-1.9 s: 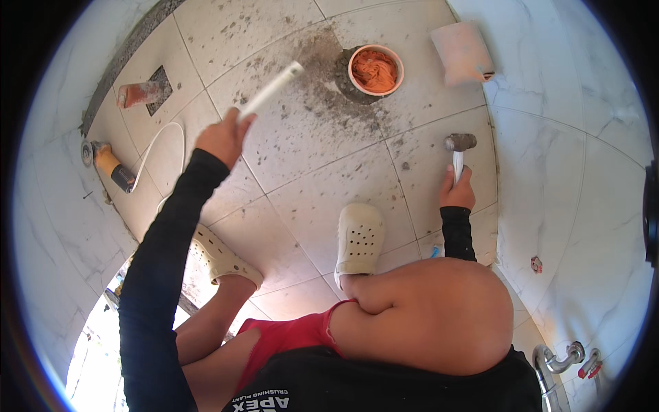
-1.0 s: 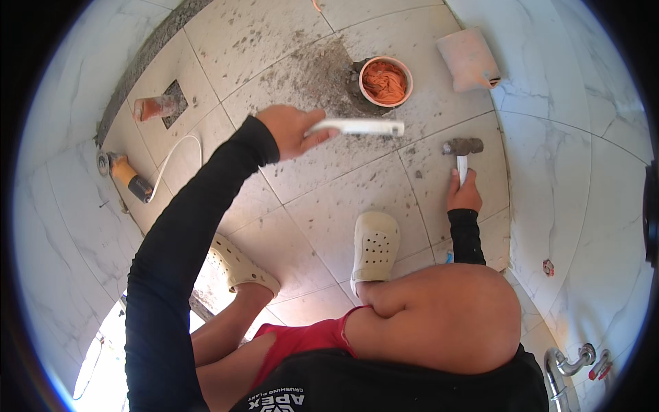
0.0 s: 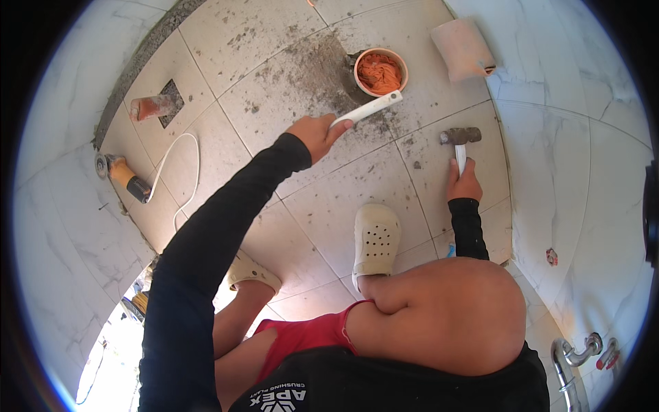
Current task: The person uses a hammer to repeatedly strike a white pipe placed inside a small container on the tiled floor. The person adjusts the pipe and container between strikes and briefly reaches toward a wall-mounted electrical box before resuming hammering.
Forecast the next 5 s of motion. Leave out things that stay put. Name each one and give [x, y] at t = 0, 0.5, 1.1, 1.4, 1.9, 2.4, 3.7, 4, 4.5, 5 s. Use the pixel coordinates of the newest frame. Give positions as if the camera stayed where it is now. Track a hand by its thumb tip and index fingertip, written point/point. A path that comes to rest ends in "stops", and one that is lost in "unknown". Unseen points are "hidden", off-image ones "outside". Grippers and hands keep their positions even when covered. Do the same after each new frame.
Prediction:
white pipe with a nail through one end: [355, 115] [355, 123] [337, 115] [353, 121] [294, 68] [318, 99] [289, 57] [307, 69] [298, 61] [331, 64]
left hand: [350, 126]/[329, 134] [348, 133]/[334, 149] [324, 127]/[305, 128] [344, 132]/[328, 131] [288, 75]/[274, 63] [298, 105]/[287, 91] [273, 62]/[269, 41] [296, 73]/[297, 51] [289, 68]/[268, 57] [334, 64]/[309, 90]

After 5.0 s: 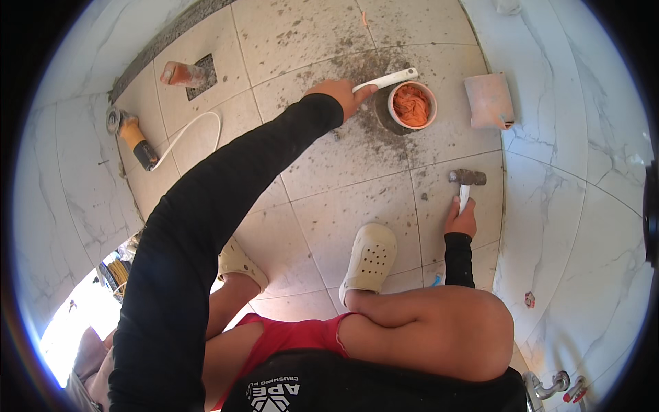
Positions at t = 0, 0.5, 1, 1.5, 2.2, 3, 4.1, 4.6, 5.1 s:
white pipe with a nail through one end: [371, 85] [356, 89] [354, 112] [358, 108] [322, 120] [274, 145] stops
left hand: [375, 87]/[343, 103] [352, 95]/[325, 113] [357, 118]/[326, 134] [363, 114]/[332, 132] [316, 133]/[309, 149] [334, 292]/[390, 276] [307, 376]/[429, 381] [187, 271]/[188, 264] [139, 271]/[137, 242]
right hand: [456, 199]/[465, 201] [456, 198]/[464, 200] [455, 198]/[464, 201] [456, 197]/[464, 200] [459, 187]/[471, 182] [348, 114]/[371, 86] [345, 100]/[376, 78] [358, 141]/[373, 119] [355, 133]/[373, 114]

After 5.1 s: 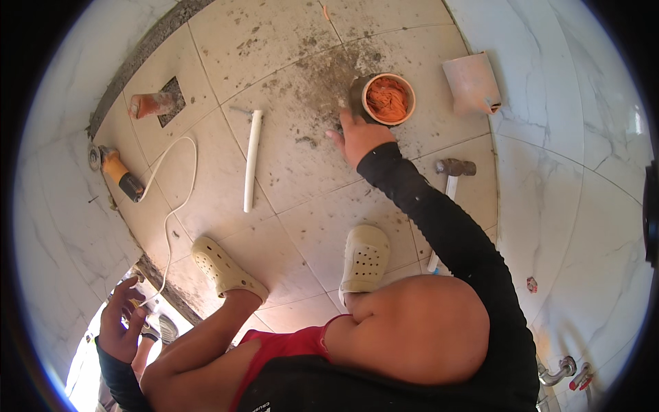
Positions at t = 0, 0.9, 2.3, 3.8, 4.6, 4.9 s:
right hand: [332, 136]/[349, 113] [294, 91]/[326, 61] [353, 155]/[361, 118] [367, 160]/[371, 125] [369, 159]/[383, 130] [326, 194]/[331, 157]

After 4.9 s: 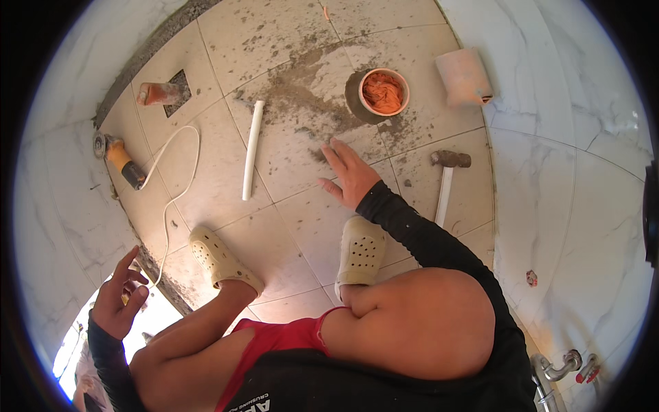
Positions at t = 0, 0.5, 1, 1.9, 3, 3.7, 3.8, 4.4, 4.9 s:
left hand: [137, 290]/[138, 262] [144, 289]/[137, 248] [144, 289]/[139, 247] [165, 277]/[158, 253] [144, 316]/[137, 286] [83, 390]/[70, 368] unknown
right hand: [323, 183]/[328, 148] [311, 151]/[320, 114] [346, 131]/[352, 103] [384, 136]/[385, 116] [60, 193]/[63, 179] unknown

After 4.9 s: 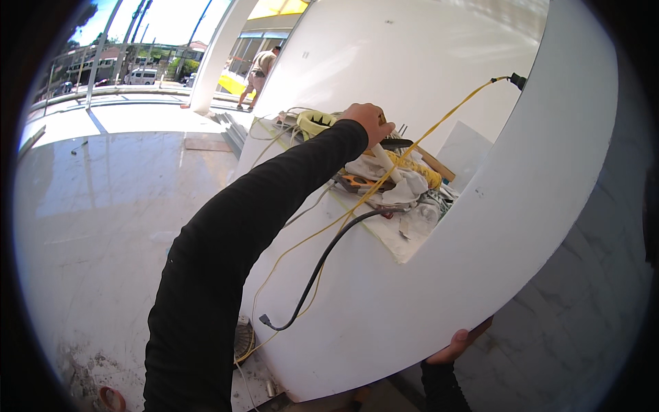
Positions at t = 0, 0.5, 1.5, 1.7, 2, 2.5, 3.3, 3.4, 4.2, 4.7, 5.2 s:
left hand: [394, 129]/[378, 124] [375, 190]/[366, 144] unknown
right hand: [468, 332]/[476, 295] [464, 333]/[480, 297] [445, 321]/[484, 289] [434, 346]/[453, 323] outside outside unknown

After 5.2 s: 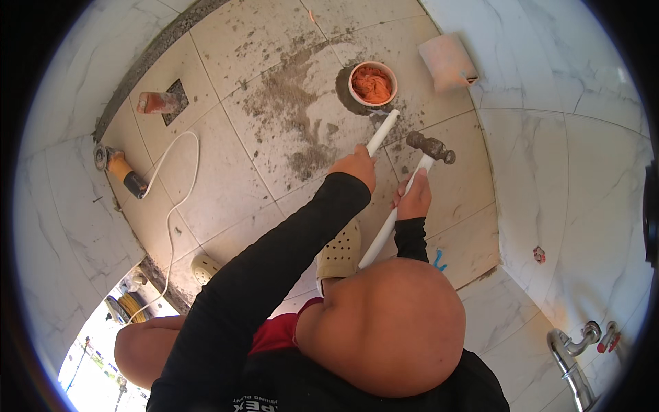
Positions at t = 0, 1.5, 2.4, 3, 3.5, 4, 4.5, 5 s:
ball-peen hammer with white handle: [415, 178] [413, 182] [407, 173] [392, 156] [411, 165] [421, 158] [418, 152] [422, 150]
left hand: [374, 160]/[359, 161] [366, 166]/[351, 165] [359, 158]/[345, 157] [363, 164]/[352, 154] [363, 156]/[344, 156] [370, 152]/[353, 159] stops
right hand: [427, 171]/[408, 179] [426, 176]/[405, 183] [423, 163]/[400, 168] [408, 144]/[388, 156] [426, 155]/[405, 161] [440, 152]/[421, 160] [425, 146]/[411, 158] [433, 139]/[414, 152]

